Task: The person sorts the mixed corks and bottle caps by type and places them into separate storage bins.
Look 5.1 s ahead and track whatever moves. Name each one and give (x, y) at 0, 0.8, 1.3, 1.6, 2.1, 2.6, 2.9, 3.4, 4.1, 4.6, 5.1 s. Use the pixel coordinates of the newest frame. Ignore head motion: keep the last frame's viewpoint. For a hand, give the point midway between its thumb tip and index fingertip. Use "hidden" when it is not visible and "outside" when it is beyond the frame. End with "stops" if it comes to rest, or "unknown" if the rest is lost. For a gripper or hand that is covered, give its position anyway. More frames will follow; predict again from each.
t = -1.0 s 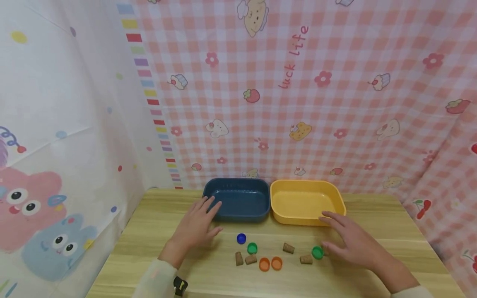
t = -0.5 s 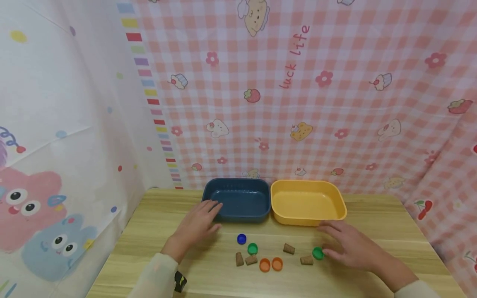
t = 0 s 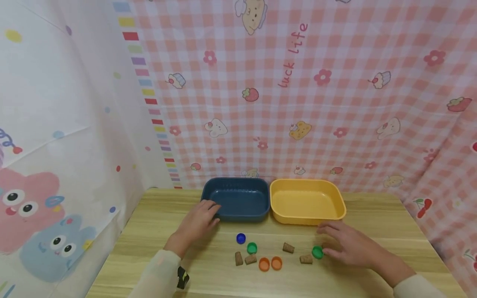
brown cork: (326, 249) (326, 249) (326, 249) (326, 248) (325, 248) (326, 247) (327, 246) (321, 239) (307, 228) (296, 218) (285, 211)
right hand: (315, 237) (317, 245) (318, 246) (317, 247) (318, 246) (318, 245) (319, 242) (314, 237) (300, 225) (289, 215) (279, 209)

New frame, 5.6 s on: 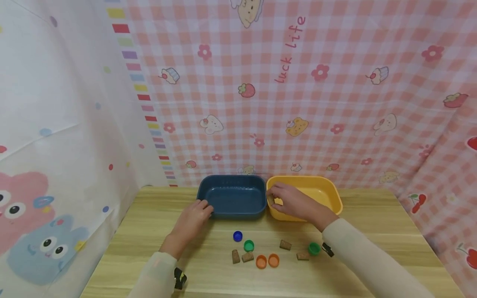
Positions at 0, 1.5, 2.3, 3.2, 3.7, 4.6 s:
brown cork: (271, 199) (247, 197) (245, 196) (248, 205) stops
right hand: (266, 200) (245, 197) (244, 199) (244, 195) (247, 195) (259, 211)

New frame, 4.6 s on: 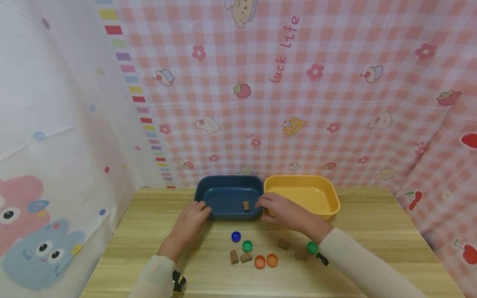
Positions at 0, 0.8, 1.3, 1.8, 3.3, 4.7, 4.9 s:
green bottle cap: (312, 248) (312, 248) (312, 248) (312, 247) (308, 239) (304, 202) (302, 199)
right hand: (256, 211) (287, 230) (299, 241) (304, 245) (300, 237) (296, 202) (294, 199)

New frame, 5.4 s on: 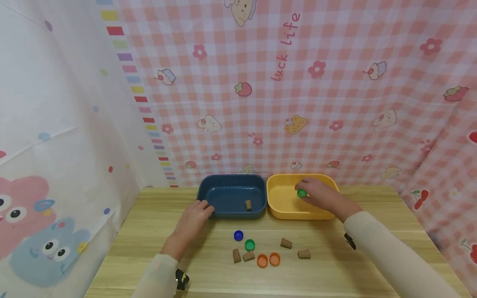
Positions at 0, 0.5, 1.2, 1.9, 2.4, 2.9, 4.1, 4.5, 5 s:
right hand: (295, 193) (296, 192) (295, 191) (295, 193) (294, 192) (293, 191) (296, 222) (296, 238) (297, 252)

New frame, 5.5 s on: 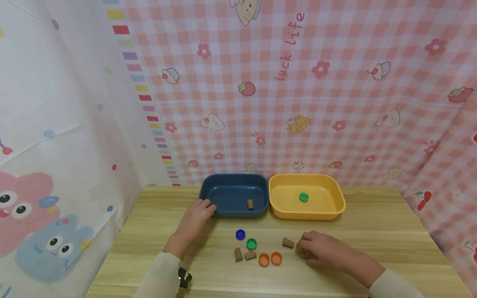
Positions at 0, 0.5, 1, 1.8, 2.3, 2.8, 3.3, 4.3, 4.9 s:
brown cork: (305, 254) (305, 255) (304, 252) (294, 229) (279, 212) (267, 203) (261, 199) (252, 193) (248, 192)
right hand: (298, 252) (297, 252) (298, 249) (287, 227) (272, 213) (262, 203) (256, 200) (247, 193) (245, 192)

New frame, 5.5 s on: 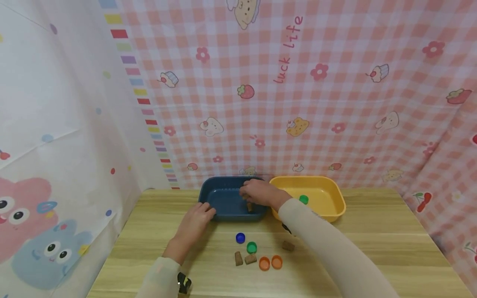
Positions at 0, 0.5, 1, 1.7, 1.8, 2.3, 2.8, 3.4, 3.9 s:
brown cork: (246, 197) (237, 205) stops
right hand: (242, 197) (243, 196) (246, 198) (255, 203) (257, 205) (269, 215) (280, 228) (283, 239) (282, 243)

